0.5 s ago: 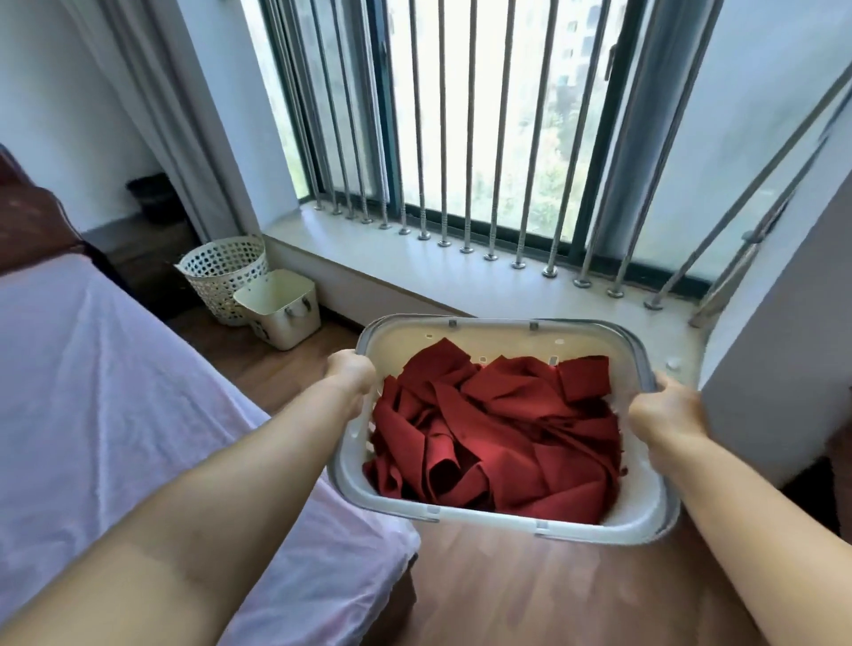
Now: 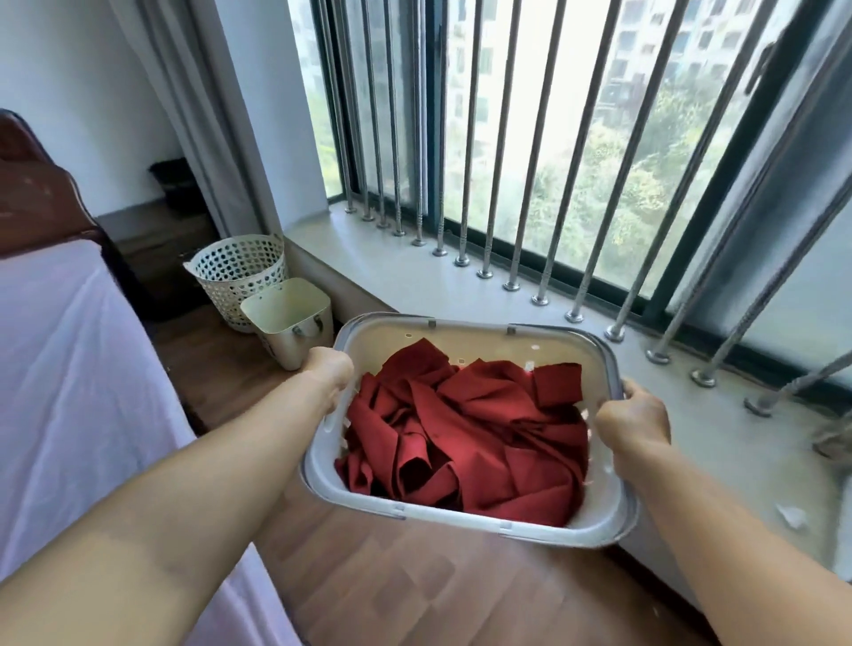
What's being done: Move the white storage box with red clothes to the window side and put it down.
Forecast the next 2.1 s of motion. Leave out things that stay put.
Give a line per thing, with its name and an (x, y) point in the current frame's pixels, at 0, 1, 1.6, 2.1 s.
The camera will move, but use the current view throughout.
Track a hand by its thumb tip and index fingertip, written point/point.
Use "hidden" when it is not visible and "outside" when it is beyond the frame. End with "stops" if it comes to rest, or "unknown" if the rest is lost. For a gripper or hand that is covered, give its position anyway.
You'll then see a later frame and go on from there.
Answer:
white storage box with red clothes: (469, 429) (330, 289) (319, 315) (322, 357)
left hand: (336, 368)/(346, 361) (249, 307)/(239, 309) (252, 336)/(240, 336) (272, 378)/(267, 377)
right hand: (607, 415)/(593, 385) (378, 248)/(375, 244) (349, 281)/(351, 278) (344, 326)/(348, 328)

